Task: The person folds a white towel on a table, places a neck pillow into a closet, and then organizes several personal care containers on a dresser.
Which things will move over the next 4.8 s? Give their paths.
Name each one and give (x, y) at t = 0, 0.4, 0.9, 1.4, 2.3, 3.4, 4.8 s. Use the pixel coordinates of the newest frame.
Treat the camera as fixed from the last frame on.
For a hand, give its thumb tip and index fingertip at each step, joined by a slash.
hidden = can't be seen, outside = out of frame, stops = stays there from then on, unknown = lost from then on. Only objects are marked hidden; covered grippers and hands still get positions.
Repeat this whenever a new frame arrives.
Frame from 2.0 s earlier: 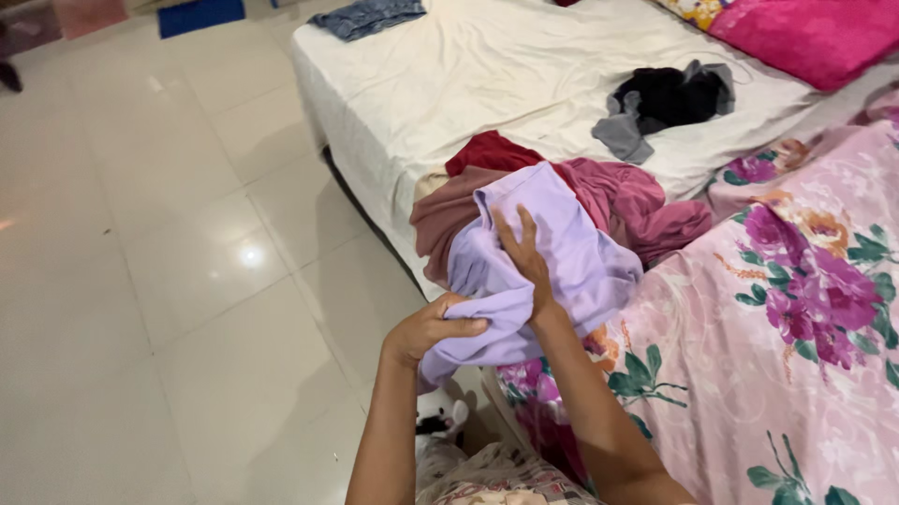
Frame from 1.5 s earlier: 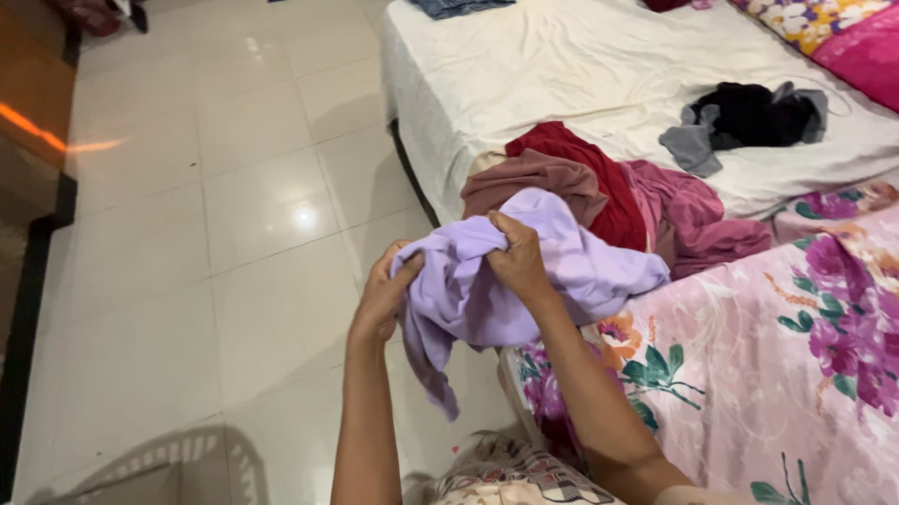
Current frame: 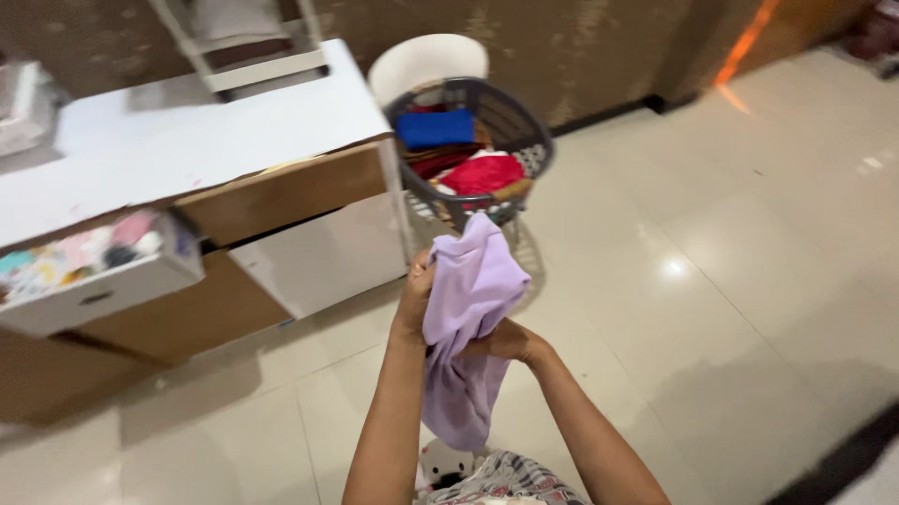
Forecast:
lilac long-sleeved shirt: (471, 309) (375, 275) (253, 187) (204, 135) outside (195, 114) (198, 111)
left hand: (447, 257)/(456, 261) (351, 231)/(348, 207) (338, 244)/(241, 191) (217, 160)/(212, 144) (138, 5)/outside (197, 193)/(192, 180) (432, 198)/(437, 178)
right hand: (462, 359)/(449, 321) (393, 318)/(400, 273) (297, 249)/(309, 206) (272, 242)/(287, 160) (277, 7)/outside (252, 170)/(240, 157) (430, 200)/(432, 194)

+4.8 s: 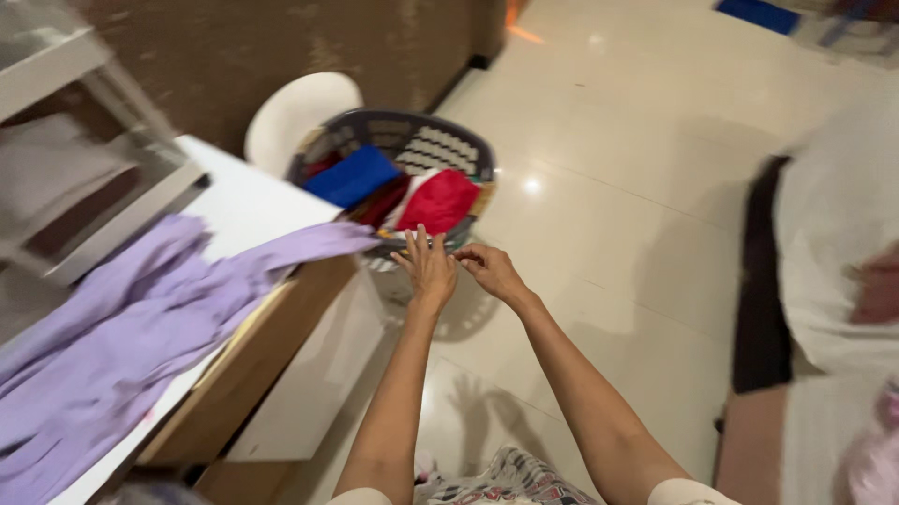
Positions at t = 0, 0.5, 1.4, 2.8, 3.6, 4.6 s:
dusty rose garment: (879, 285) (879, 285) (879, 285) (879, 285) outside outside
left hand: (450, 258)/(440, 235) (675, 274)/(670, 252) (823, 262)/(833, 240) outside outside outside
right hand: (463, 262)/(457, 255) (690, 281)/(685, 270) (838, 267)/(838, 258) outside outside outside

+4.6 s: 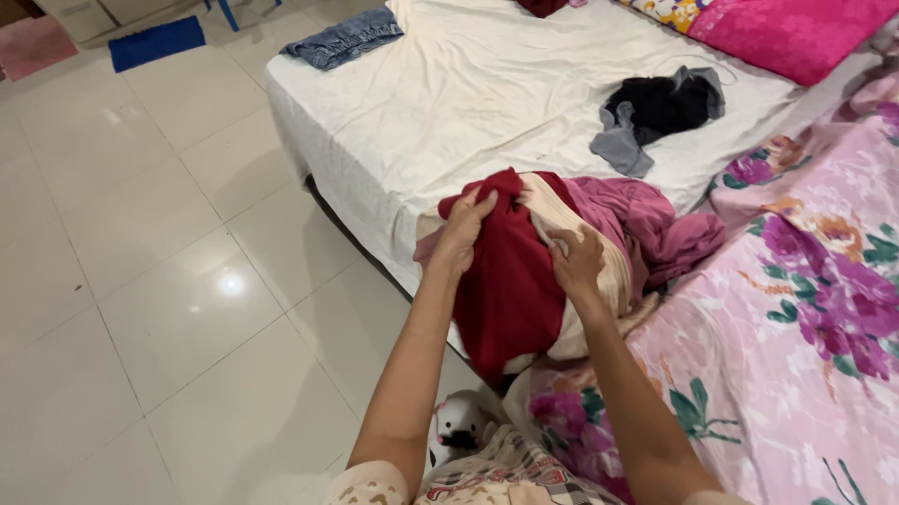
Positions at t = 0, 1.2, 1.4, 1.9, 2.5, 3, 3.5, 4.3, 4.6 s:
dark red garment: (506, 274) (521, 252) (501, 226) (447, 243) (334, 381) outside outside outside outside
beige garment: (590, 267) (636, 175) (622, 194) (622, 194) (622, 194) (622, 194) hidden hidden hidden
left hand: (496, 194)/(507, 185) (448, 155)/(475, 162) (431, 116)/(464, 120) (343, 175)/(381, 153) (209, 453)/(276, 414) outside outside outside unknown
right hand: (552, 244)/(554, 232) (600, 124)/(607, 84) (534, 213)/(552, 152) (479, 218)/(469, 209) (367, 376)/(366, 370) outside outside unknown

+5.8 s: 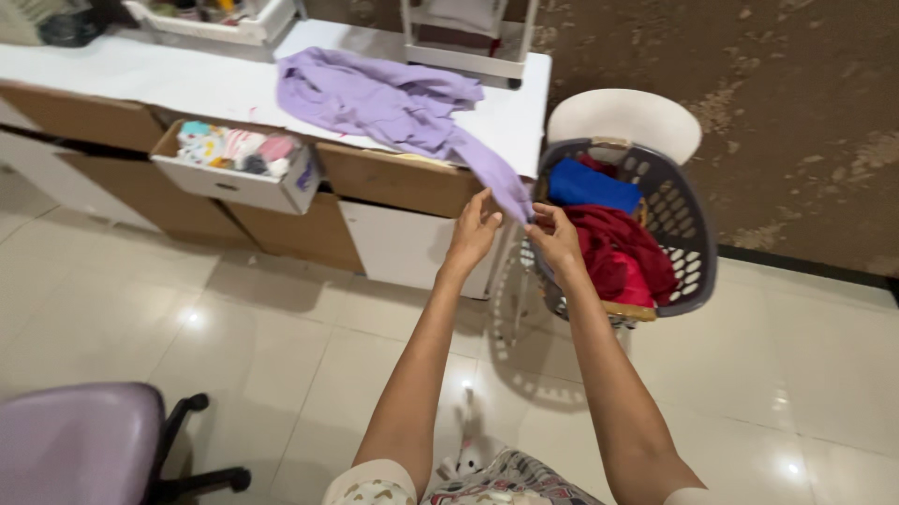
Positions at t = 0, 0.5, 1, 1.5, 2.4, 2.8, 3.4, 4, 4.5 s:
purple swivel chair with white cat-face backrest: (77, 449) (77, 449) (77, 449) (77, 449) (77, 449) (77, 449) (77, 449) (77, 449) (65, 471)
left hand: (499, 216)/(488, 188) (382, 259)/(375, 230) (307, 303)/(301, 272) (291, 360)/(282, 328) (43, 386)/(35, 355) outside outside outside outside
right hand: (526, 229)/(536, 207) (416, 264)/(426, 241) (344, 304)/(351, 283) (342, 363)/(346, 341) (143, 393)/(148, 371) (73, 388)/(79, 361) outside outside outside

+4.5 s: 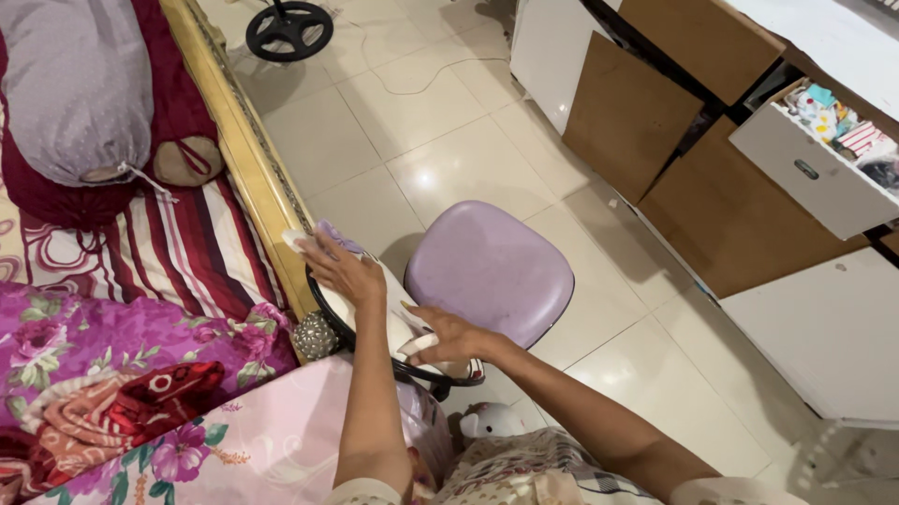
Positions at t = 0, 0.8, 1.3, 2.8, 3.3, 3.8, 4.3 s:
purple swivel chair with white cat-face backrest: (485, 278) (489, 277) (520, 268) (691, 257) (758, 298) (832, 361) (896, 396)
left hand: (366, 259)/(318, 231) (356, 259)/(349, 225) (411, 234)/(413, 214) (637, 233)/(644, 200) (699, 280)/(707, 241) (759, 323)/(778, 274) (801, 367)/(857, 330)
right hand: (413, 361)/(409, 306) (435, 364)/(427, 335) (488, 349)/(479, 324) (705, 335)/(707, 328) (774, 402)/(769, 383) (844, 469)/(835, 448) outside

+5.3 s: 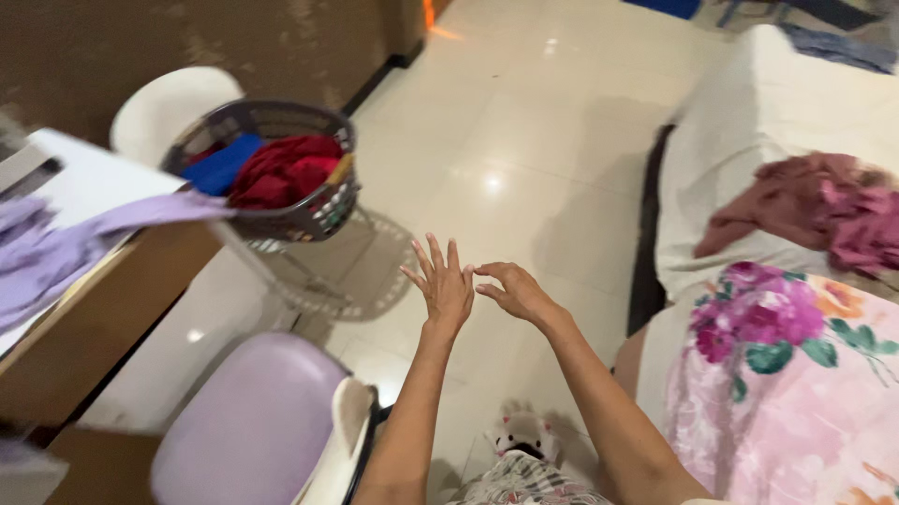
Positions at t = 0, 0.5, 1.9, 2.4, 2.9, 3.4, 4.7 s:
left hand: (471, 267)/(450, 241) (602, 211)/(587, 185) (609, 79)/(603, 63) (636, 45)/(630, 32) (672, 18)/(665, 7) (660, 3)/outside outside
right hand: (478, 290)/(476, 270) (608, 222)/(606, 209) (620, 68)/(624, 57) (647, 38)/(649, 29) (690, 3)/outside outside outside

